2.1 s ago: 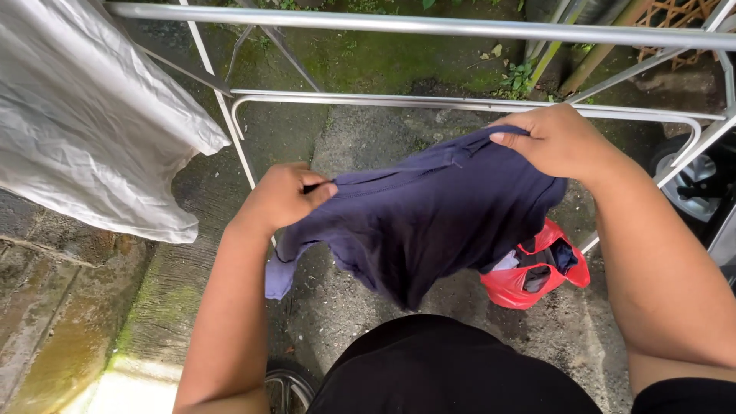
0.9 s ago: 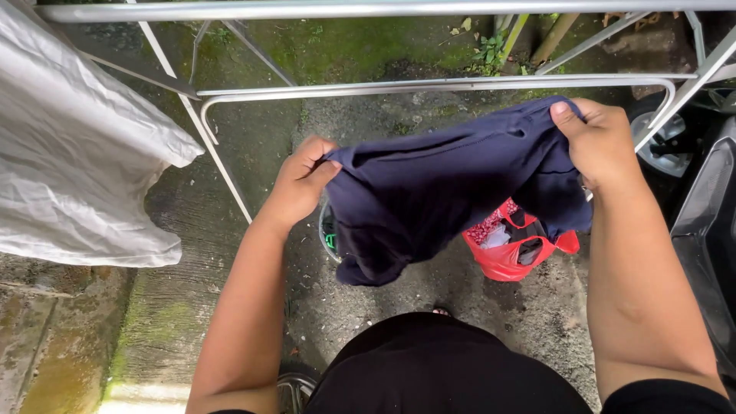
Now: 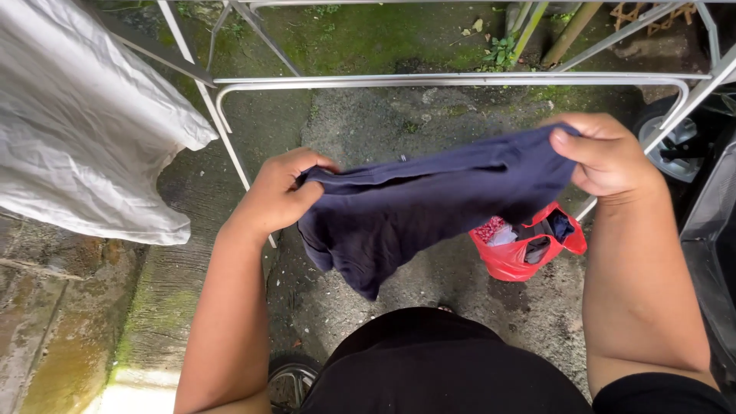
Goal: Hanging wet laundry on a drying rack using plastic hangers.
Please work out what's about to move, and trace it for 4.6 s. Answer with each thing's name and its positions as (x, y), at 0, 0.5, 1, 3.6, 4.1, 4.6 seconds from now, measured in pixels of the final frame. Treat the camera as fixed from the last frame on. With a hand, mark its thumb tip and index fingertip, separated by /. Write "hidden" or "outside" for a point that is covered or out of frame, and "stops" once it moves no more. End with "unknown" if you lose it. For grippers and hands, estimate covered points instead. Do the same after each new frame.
navy blue T-shirt: (420, 207) (368, 214) (329, 199) (281, 205) (292, 198) (304, 212)
pale green plastic hanger: hidden hidden (413, 208) (402, 209) (413, 199) (438, 160)
left hand: (316, 182)/(333, 175) (241, 182)/(248, 168) (209, 178)/(226, 174) (230, 214)/(238, 227) (238, 196)/(248, 209) (286, 183)/(293, 187)
right hand: (547, 138)/(532, 135) (475, 153)/(480, 158) (435, 144)/(437, 140) (414, 213)/(409, 211) (432, 206)/(432, 209) (442, 184)/(436, 182)

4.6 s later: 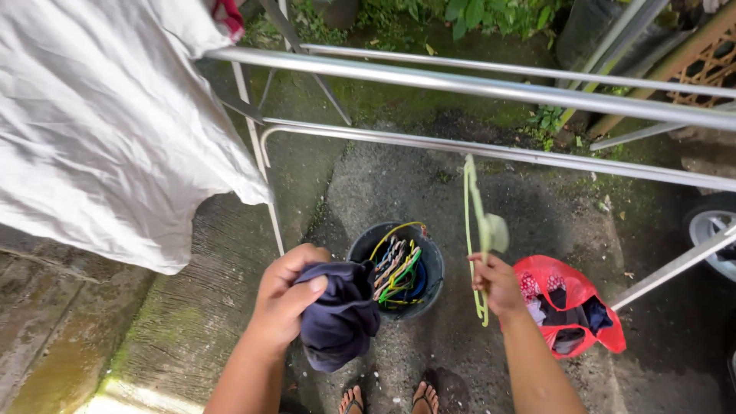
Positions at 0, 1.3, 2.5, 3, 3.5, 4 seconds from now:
navy blue T-shirt: (337, 313) (366, 311) (430, 296) (427, 276) (497, 249) (565, 239)
pale green plastic hanger: (476, 236) (512, 274) (517, 284) (514, 291) (587, 294) (633, 284)
left hand: (324, 280)/(328, 278) (396, 202)/(390, 208) (465, 234)/(477, 209) (469, 257)/(484, 243) (454, 280)/(476, 287) (468, 358)/(480, 341)
right hand: (476, 262)/(470, 258) (546, 283)/(529, 280) (512, 277)/(499, 271) (514, 269)/(506, 258) (611, 277)/(623, 223) (673, 249)/(704, 210)

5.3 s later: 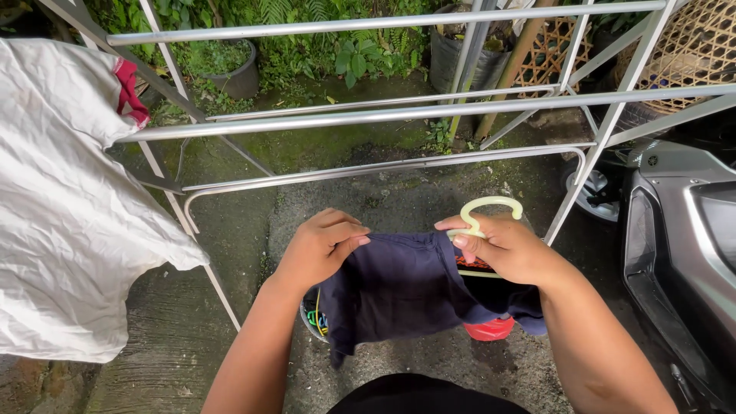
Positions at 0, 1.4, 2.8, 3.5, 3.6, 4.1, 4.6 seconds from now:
navy blue T-shirt: (408, 287) (401, 294) (423, 219) (446, 223) (437, 211) (314, 192) (274, 198)
pale green plastic hanger: (474, 241) (417, 217) (415, 174) (458, 171) (426, 173) (281, 114) (276, 97)
left hand: (365, 235)/(370, 233) (348, 269)/(319, 269) (365, 255)/(361, 255) (385, 311)/(408, 260) (383, 305)/(397, 271) (296, 305)/(286, 307) (300, 325)/(287, 313)
right hand: (458, 239)/(439, 227) (493, 232)/(480, 201) (354, 252)/(372, 243) (415, 248)/(418, 235) (385, 260)/(387, 249) (246, 228)/(250, 217) (272, 207)/(269, 191)

